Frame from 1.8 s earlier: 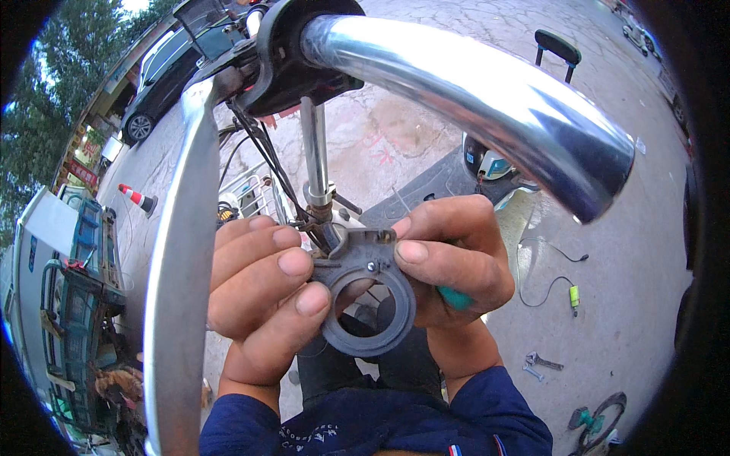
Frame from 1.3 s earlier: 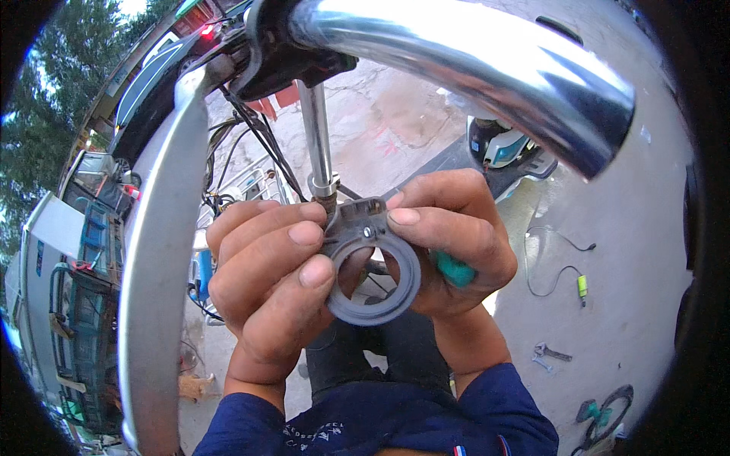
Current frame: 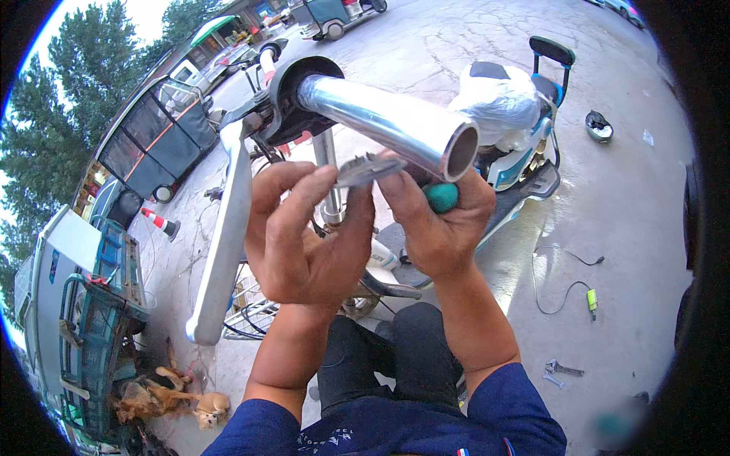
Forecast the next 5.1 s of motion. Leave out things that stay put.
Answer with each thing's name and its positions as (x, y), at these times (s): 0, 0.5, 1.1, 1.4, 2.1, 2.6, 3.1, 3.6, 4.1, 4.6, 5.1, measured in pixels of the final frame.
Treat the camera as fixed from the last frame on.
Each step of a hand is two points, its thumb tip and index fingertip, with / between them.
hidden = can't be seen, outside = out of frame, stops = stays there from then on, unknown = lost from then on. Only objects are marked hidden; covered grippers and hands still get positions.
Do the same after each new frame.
black plastic ring cover: (370, 170) (455, 172) (363, 126) (335, 109) (337, 100) (328, 103) (328, 103) (323, 100) (311, 98) (310, 99) (319, 101)
green-handled screwdriver: (441, 197) (535, 226) (477, 157) (458, 149) (426, 137) (422, 170) (408, 169) (394, 180) (382, 184) (389, 181) (409, 167)
left hand: (360, 181)/(331, 173) (433, 197)/(378, 166) (405, 153)/(325, 137) (371, 142)/(297, 132) (345, 147)/(317, 135) (317, 168)/(295, 159) (295, 179)/(244, 148) (302, 138)/(282, 68) (304, 135)/(285, 71) (313, 132)/(299, 62) (324, 127)/(323, 50)
right hand: (384, 182)/(395, 167) (482, 180)/(471, 172) (420, 126)/(407, 134) (381, 131)/(384, 116) (364, 126)/(368, 99) (355, 146)/(387, 109) (345, 146)/(362, 114) (340, 139)/(355, 106) (333, 144)/(353, 118) (334, 145)/(356, 116) (351, 139)/(363, 113)

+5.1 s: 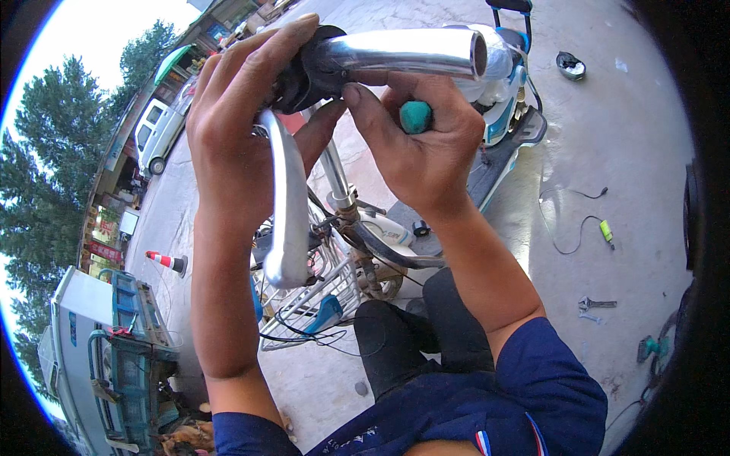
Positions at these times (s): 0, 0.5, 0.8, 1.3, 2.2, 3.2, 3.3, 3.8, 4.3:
black plastic ring cover: (318, 73) (324, 75) (333, 70) (336, 71) (341, 69) (378, 69) (379, 69) (389, 65) (410, 61)
green-handled screwdriver: (415, 116) (400, 98) (396, 91) (423, 103) (431, 113) (482, 87) (486, 90) (490, 102) (586, 162)
left hand: (326, 99)/(316, 23) (319, 109)/(323, 28) (327, 106)/(327, 27) (331, 99)/(335, 28) (338, 141)/(239, 51) (404, 96)/(408, 85) (407, 95)/(409, 84) (409, 98)/(393, 71) (429, 103)/(408, 73)
right hand: (354, 103)/(361, 76) (348, 90)/(358, 81) (348, 87)/(355, 75) (374, 97)/(373, 74) (390, 81)/(376, 78) (422, 80)/(423, 82) (420, 81)/(424, 78) (427, 86)/(427, 72) (640, 112)/(597, 115)

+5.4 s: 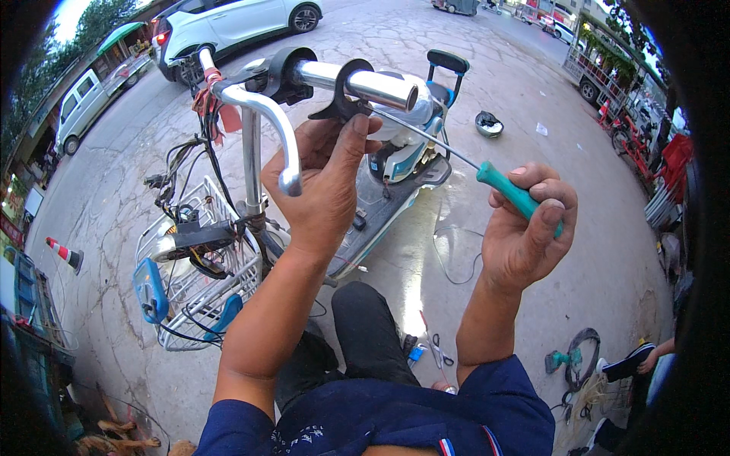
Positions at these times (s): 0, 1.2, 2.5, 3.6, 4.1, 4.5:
green-handled screwdriver: (500, 182) (503, 156) (501, 131) (407, 127) (394, 123) (391, 125)
left hand: (359, 123)/(358, 112) (358, 125)/(353, 110) (358, 122)/(352, 102) (346, 131)/(340, 108) (338, 131)/(333, 107) (337, 131)/(332, 107)
right hand: (550, 212)/(534, 185) (528, 172)/(545, 148) (526, 137)/(536, 107) (359, 112)/(360, 111) (350, 111)/(353, 113) (349, 115)/(352, 111)

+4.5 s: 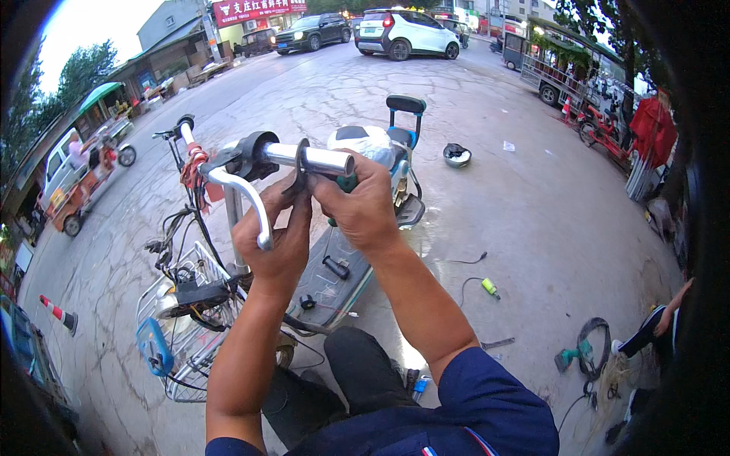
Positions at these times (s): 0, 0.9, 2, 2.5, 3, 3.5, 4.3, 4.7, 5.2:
green-handled screwdriver: (346, 184) (342, 186) (419, 344) (426, 355) hidden hidden (417, 334) stops
right hand: (311, 180)/(313, 177) (309, 179)/(309, 175) (412, 342)/(412, 343) (421, 350)/(423, 349) (421, 319)/(424, 316) (311, 199)/(321, 153) (301, 189)/(295, 134) (292, 191)/(291, 130) (303, 190)/(290, 127)

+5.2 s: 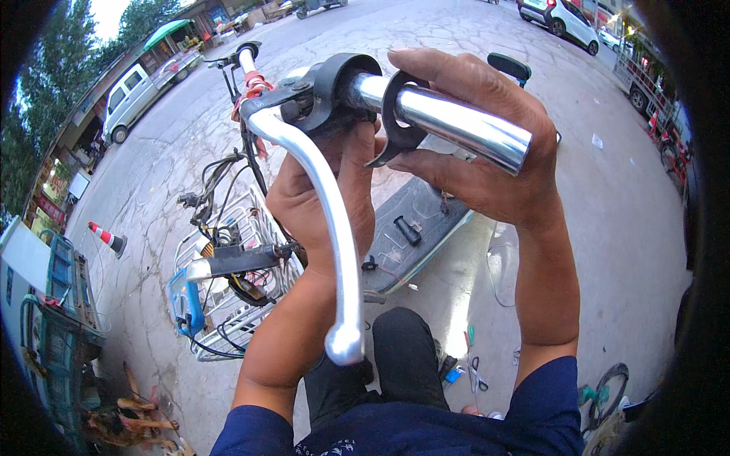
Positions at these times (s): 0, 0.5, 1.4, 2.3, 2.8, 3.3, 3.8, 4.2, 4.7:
black plastic ring cover: (396, 121) (372, 114) (354, 104) (339, 109) (336, 107) (328, 106) (336, 106) (343, 107) (338, 102)
left hand: (365, 144)/(341, 111) (353, 142)/(337, 118) (362, 141)/(352, 120) (352, 133)/(342, 121) (355, 134)/(346, 122) (349, 137)/(333, 114) (355, 144)/(337, 117) (360, 144)/(346, 115) (360, 141)/(348, 113)
right hand: (406, 157)/(404, 55) (376, 165)/(377, 61) (385, 130)/(390, 56) (389, 113)/(382, 58) (386, 107)/(370, 52) (387, 117)/(369, 67) (384, 131)/(386, 70) (374, 142)/(388, 85) (366, 146)/(379, 97)

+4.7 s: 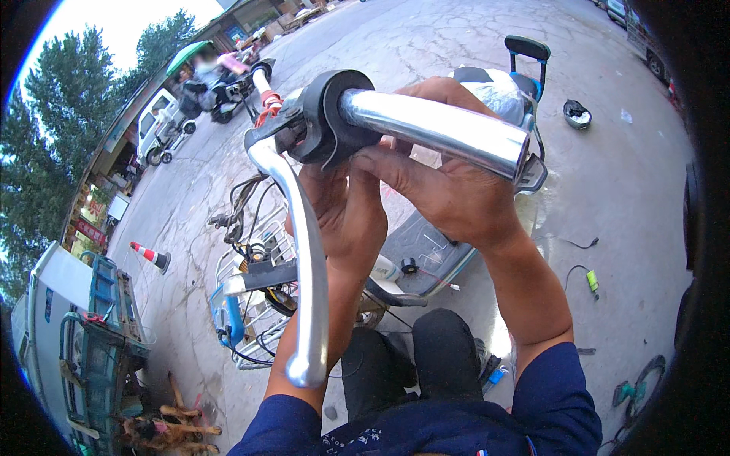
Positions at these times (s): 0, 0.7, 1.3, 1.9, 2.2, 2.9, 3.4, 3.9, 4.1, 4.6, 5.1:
black plastic ring cover: (339, 119) (327, 121) (328, 119) (322, 120) (321, 119) (311, 110) (299, 134) (304, 125) (310, 120) (320, 127) (318, 123)
left hand: (367, 154)/(351, 128) (358, 157)/(339, 129) (359, 153)/(353, 139) (353, 159)/(329, 129) (359, 158)/(339, 136) (317, 178)/(212, 104) (316, 168)/(303, 50) (327, 159)/(270, 4) (320, 169)/(296, 15) (328, 148)/(308, 31) (331, 155)/(303, 32)
right hand: (374, 159)/(377, 109) (364, 160)/(372, 91) (356, 161)/(371, 94) (347, 162)/(368, 79) (368, 163)/(370, 83) (363, 139)/(364, 84) (344, 169)/(351, 111) (343, 237)/(359, 160) (332, 245)/(367, 158) (318, 247)/(357, 148) (316, 264)/(354, 148)

